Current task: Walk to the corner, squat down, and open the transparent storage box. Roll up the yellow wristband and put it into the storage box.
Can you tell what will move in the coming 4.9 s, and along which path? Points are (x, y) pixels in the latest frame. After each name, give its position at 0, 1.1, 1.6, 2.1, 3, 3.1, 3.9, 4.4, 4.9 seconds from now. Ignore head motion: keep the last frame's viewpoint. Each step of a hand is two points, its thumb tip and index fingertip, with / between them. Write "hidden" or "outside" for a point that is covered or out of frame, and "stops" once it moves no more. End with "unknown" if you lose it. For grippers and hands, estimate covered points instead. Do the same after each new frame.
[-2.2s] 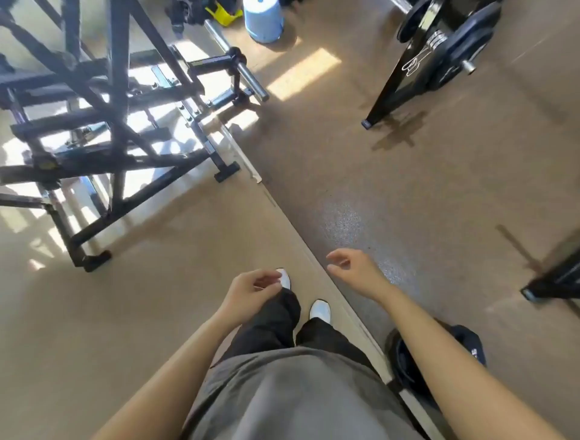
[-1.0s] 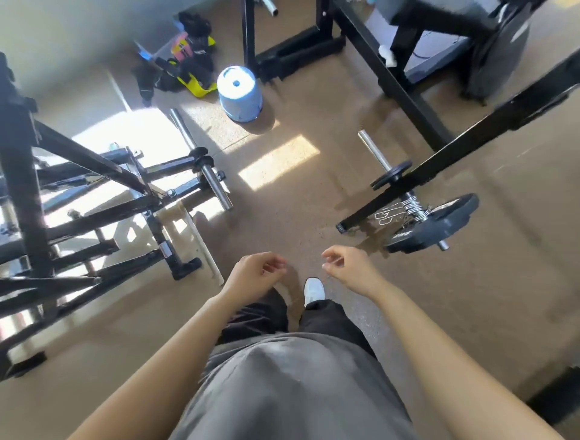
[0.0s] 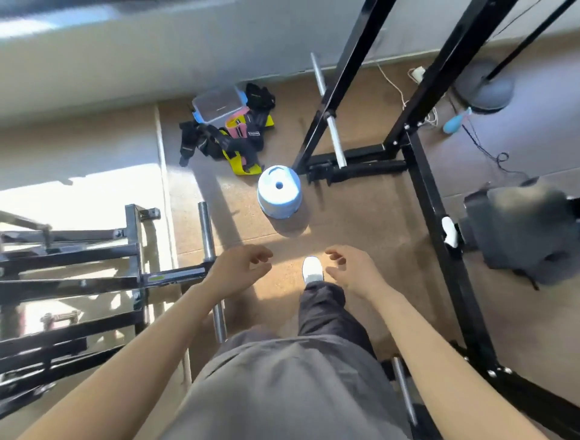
yellow wrist wrap: (237, 121) (237, 121) (237, 121) (237, 121) (234, 116) (230, 112) (210, 97) (210, 99) (214, 99)
pink wrist wrap: (237, 130) (237, 130) (237, 130) (237, 130) (237, 130) (233, 126) (221, 111) (213, 117) (216, 117)
black wrist wrap with white logo: (255, 136) (255, 136) (255, 136) (255, 136) (255, 136) (255, 136) (233, 100) (232, 113) (239, 118)
left hand: (268, 265)/(271, 257) (180, 37)/(184, 38) (168, 22)/(168, 26) (184, 56)/(184, 60) (235, 122)/(230, 122) (231, 117)/(225, 116) (211, 93)/(207, 92) (212, 94)/(210, 93) (216, 91)/(217, 91)
right hand: (330, 270)/(327, 252) outside outside (213, 50)/(211, 51) (242, 118)/(243, 114) (237, 114)/(239, 110) (216, 88)/(215, 85) (220, 91)/(220, 90) (225, 89)/(225, 88)

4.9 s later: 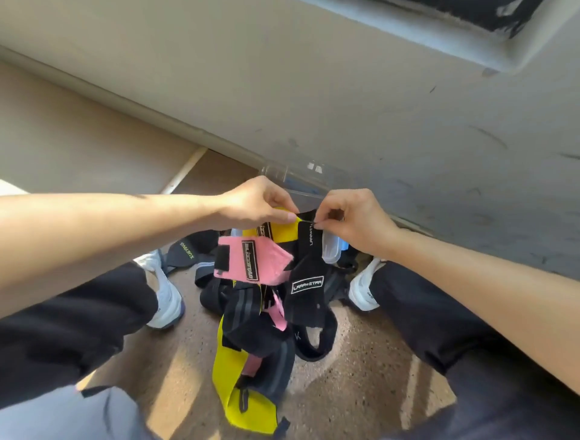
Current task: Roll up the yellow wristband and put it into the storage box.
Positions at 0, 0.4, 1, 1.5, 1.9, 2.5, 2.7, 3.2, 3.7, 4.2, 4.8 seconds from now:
yellow wrist wrap: (276, 230) (260, 217) (267, 221) (277, 239) (291, 243) (305, 234) (313, 230) (302, 226) (313, 280) (304, 310) (319, 295)
yellow wrist wrap: (235, 388) (235, 388) (235, 388) (235, 388) (235, 388) (235, 388) (235, 388) (235, 388) (235, 388) (245, 401) (271, 381)
pink wrist wrap: (254, 260) (257, 258) (258, 264) (263, 281) stops
black wrist wrap with white logo: (308, 281) (314, 308) stops
black wrist wrap with grey stripes: (261, 340) (261, 340) (261, 340) (261, 340) (261, 340) (261, 340) (261, 340) (261, 340) (261, 340) (261, 340) (259, 318)
left hand: (294, 217)/(295, 218) (265, 202)/(267, 201) (277, 202)/(274, 205) (270, 222)/(275, 219) (278, 217)/(282, 211) (295, 204)/(289, 205) (294, 173)/(284, 175) (294, 160)/(292, 163) (253, 364)/(253, 347) (208, 401)/(217, 397) (269, 383)/(264, 369)
right hand: (318, 225)/(320, 225) (312, 244)/(309, 230) (298, 236)/(305, 231) (307, 220)/(302, 192) (306, 223)/(311, 230) (316, 216)/(313, 222) (350, 221)/(351, 228) (310, 202)/(293, 200) (299, 280)/(290, 260) (292, 308)/(284, 300) (301, 286)/(280, 276)

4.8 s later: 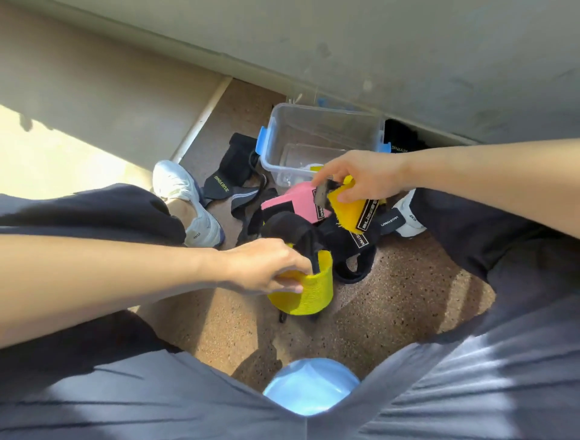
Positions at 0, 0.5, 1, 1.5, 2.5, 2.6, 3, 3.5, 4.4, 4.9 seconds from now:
yellow wrist wrap: (353, 207) (348, 150) (364, 117) (437, 111) (429, 83) (432, 80) (405, 97) (373, 83) (365, 93) (368, 106)
yellow wrist wrap: (305, 289) (280, 155) (294, 103) (355, 123) (357, 54) (354, 62) (338, 54) (339, 29) outside outside
black wrist wrap with grey stripes: (292, 232) (310, 260) (301, 238) (307, 207) stops
left hand: (303, 288)/(299, 277) (284, 174)/(292, 170) (327, 120)/(329, 116) (301, 166)/(298, 164) (349, 80)/(340, 92) (350, 70)/(344, 81) (330, 65)/(325, 61) (352, 42)/(358, 36) (364, 25)/(357, 28) (359, 23)/(361, 29)
right hand: (334, 198)/(311, 189) (339, 124)/(322, 126) (329, 109)/(326, 101) (404, 96)/(405, 92) (389, 49)/(390, 47) (403, 32)/(398, 35) (411, 57)/(389, 45) (398, 23)/outside (373, 43)/(390, 12) (376, 31)/(369, 36)

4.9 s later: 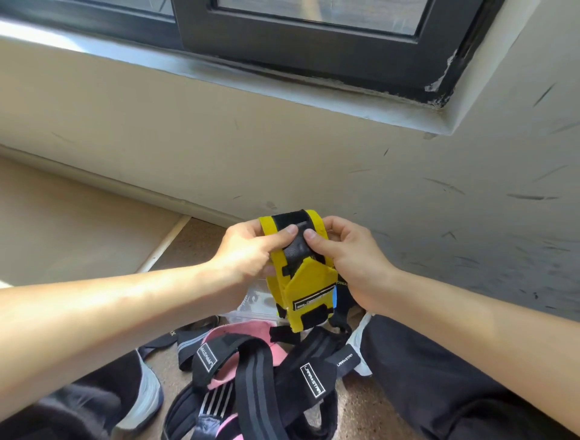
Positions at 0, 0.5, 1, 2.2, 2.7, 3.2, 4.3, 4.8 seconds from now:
yellow wrist wrap: (308, 286) (329, 294) (394, 284) (381, 278) (375, 289) (378, 285) (384, 279) (382, 277)
yellow wrist wrap: (285, 238) (319, 272) (317, 279) (341, 251) (338, 251) (338, 255) (351, 254) (350, 255)
left hand: (293, 228)/(296, 227) (305, 256)/(296, 243) (298, 278)/(297, 277) (345, 213)/(333, 206) (330, 220)/(332, 197) (338, 215)/(335, 196) (356, 213)/(360, 209) (349, 209)/(357, 202)
right hand: (307, 233)/(303, 233) (326, 262)/(319, 262) (372, 237)/(363, 236) (356, 237)/(351, 217) (351, 203)/(340, 196) (345, 221)/(340, 208) (367, 208)/(363, 204) (369, 203)/(357, 203)

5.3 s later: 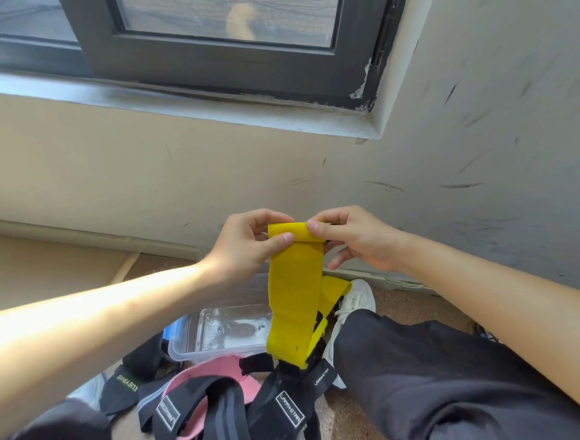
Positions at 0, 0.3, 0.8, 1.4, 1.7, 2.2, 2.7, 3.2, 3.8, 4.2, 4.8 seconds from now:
yellow wrist wrap: (295, 277) (296, 274) (295, 278) (299, 273) (300, 274) (307, 266) (306, 270) (308, 260) (302, 259) (307, 259) (302, 253)
left hand: (291, 236)/(291, 224) (294, 234)/(296, 228) (287, 237)/(289, 226) (292, 225)/(300, 233) (297, 235)/(300, 228) (302, 233)/(302, 226) (301, 236)/(305, 228) (307, 233)/(302, 219) (296, 231)/(298, 219) (300, 220)/(306, 221) (303, 243)/(300, 213)
right hand: (310, 226)/(299, 232) (310, 231)/(302, 224) (302, 237)/(293, 226) (306, 237)/(303, 225) (306, 239)/(304, 229) (312, 234)/(312, 221) (308, 244)/(306, 229) (314, 236)/(306, 224) (316, 212)/(299, 228) (319, 227)/(304, 222) (318, 229)/(306, 222)

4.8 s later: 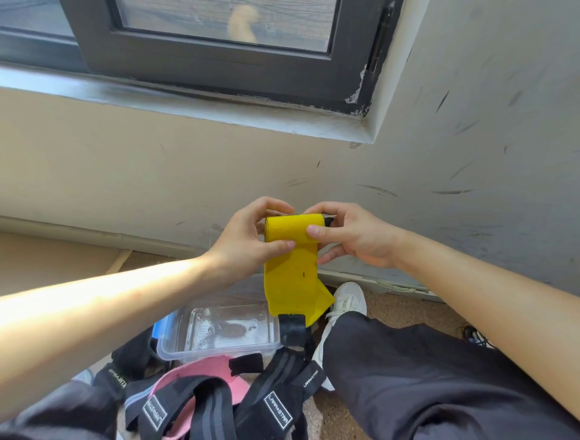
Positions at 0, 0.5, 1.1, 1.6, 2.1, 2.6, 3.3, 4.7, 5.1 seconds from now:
yellow wrist wrap: (317, 306) (315, 313) (314, 315) (303, 321) (298, 321) (301, 321) (296, 307) (286, 275) (284, 276)
yellow wrist wrap: (293, 254) (297, 252) (300, 243) (294, 241) (290, 241) (294, 237) (291, 228) (289, 219) (287, 222)
left hand: (294, 244)/(292, 214) (297, 233)/(296, 222) (307, 235)/(305, 225) (293, 242)/(290, 216) (295, 230)/(292, 225) (302, 247)/(292, 215) (292, 237)/(286, 217) (285, 216)/(293, 222) (285, 234)/(284, 209)
right hand: (309, 230)/(298, 223) (309, 243)/(303, 218) (310, 235)/(301, 218) (307, 218)/(290, 226) (303, 244)/(289, 215) (306, 228)/(294, 225) (305, 221)/(289, 224) (302, 235)/(296, 204) (301, 217)/(282, 216)

